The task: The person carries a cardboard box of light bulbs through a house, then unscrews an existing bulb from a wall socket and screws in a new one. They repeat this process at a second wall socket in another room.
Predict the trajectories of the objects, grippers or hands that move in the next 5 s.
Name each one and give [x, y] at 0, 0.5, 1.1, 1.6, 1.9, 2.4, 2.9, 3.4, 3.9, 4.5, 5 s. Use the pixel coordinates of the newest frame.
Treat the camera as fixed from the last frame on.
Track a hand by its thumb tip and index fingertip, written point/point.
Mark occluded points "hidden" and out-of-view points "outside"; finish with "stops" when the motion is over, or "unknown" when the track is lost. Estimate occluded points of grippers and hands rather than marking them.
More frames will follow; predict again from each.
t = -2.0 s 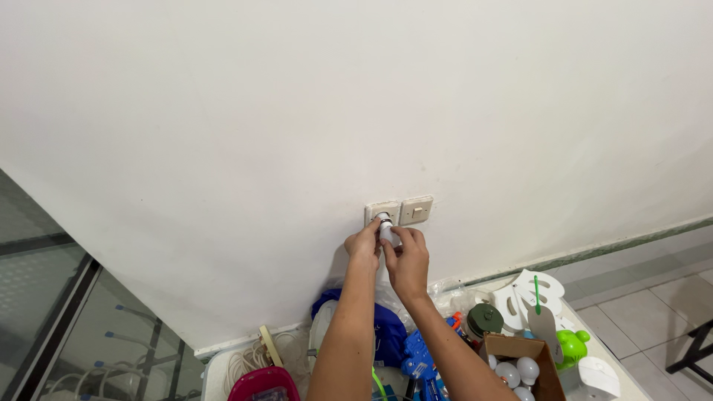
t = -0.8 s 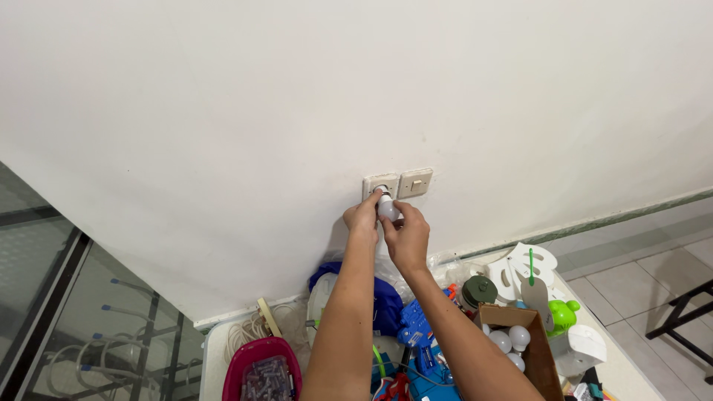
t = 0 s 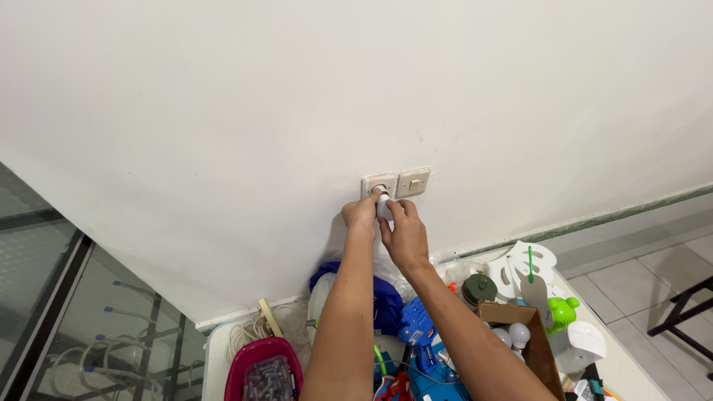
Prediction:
left hand: [378, 189]/[378, 200] [375, 193]/[375, 204] [380, 195]/[375, 209] [379, 198]/[373, 211] [377, 198]/[372, 211] [373, 196]/[373, 207] [371, 199]/[372, 206] [371, 204]/[367, 214] [370, 205]/[367, 214] [375, 201]/[377, 207] [377, 201]/[377, 208]
right hand: [382, 219]/[389, 202] [379, 217]/[389, 202] [382, 220]/[392, 209] [382, 223]/[390, 209] [380, 223]/[388, 208] [376, 229]/[378, 210] [379, 231]/[380, 211] [382, 222]/[386, 220] [380, 224]/[385, 220] [385, 233]/[386, 212] [386, 234]/[387, 212]

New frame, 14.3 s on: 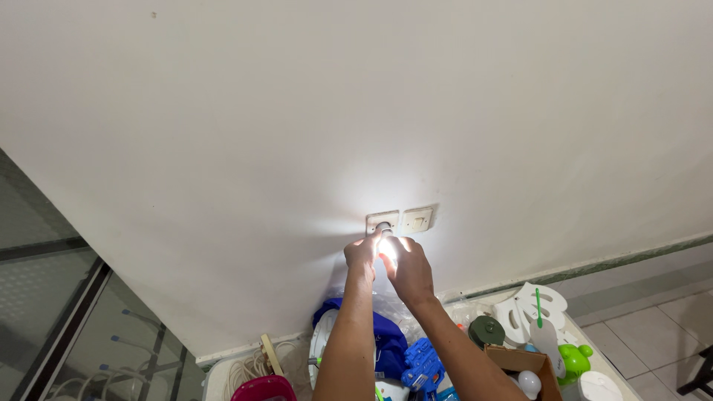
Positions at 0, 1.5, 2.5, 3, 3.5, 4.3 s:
white LED light bulb: [388, 245] [384, 250] [372, 250] [373, 249] [379, 252] [378, 255]

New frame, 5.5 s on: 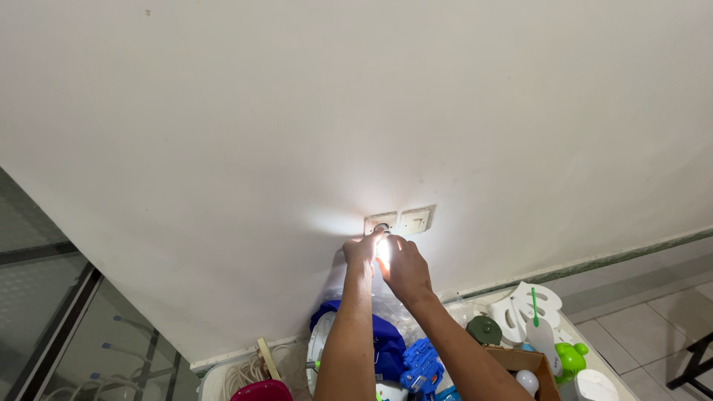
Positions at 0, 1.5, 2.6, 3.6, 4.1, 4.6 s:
white LED light bulb: [385, 246] [397, 236] [397, 236] [397, 236] [397, 236] hidden
cardboard box of light bulbs: [521, 376] [521, 376] [480, 363] [448, 320] outside hidden
left hand: [382, 227]/[375, 239] [373, 251]/[382, 275] [443, 344]/[404, 324] [403, 368]/[369, 320] outside unknown
right hand: [378, 261]/[388, 241] [389, 279]/[421, 241] [471, 341]/[497, 314] [455, 341]/[437, 303] [329, 400]/[284, 361] unknown

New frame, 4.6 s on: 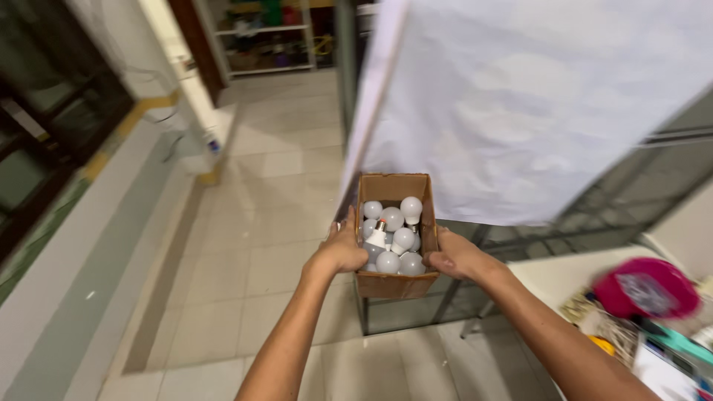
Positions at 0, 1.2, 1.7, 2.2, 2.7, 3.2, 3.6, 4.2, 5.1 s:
cardboard box of light bulbs: [397, 235] [66, 198] [60, 181] [54, 146] [48, 131] [78, 111] [126, 88] [149, 79] [212, 54]
left hand: [358, 257]/[348, 206] [41, 232]/[18, 199] [42, 217]/[17, 185] [43, 180]/[28, 150] [47, 164]/[42, 135] [75, 136]/[71, 112] [123, 107]/[115, 85] [146, 94]/[143, 75] [218, 75]/[219, 58]
right hand: [434, 258]/[427, 234] [125, 202]/[127, 202] [114, 185]/[117, 184] [107, 158]/[112, 159] [109, 144]/[114, 144] [135, 124]/[135, 127] [172, 103]/[171, 100] [194, 94]/[195, 98] [245, 74]/[255, 61]

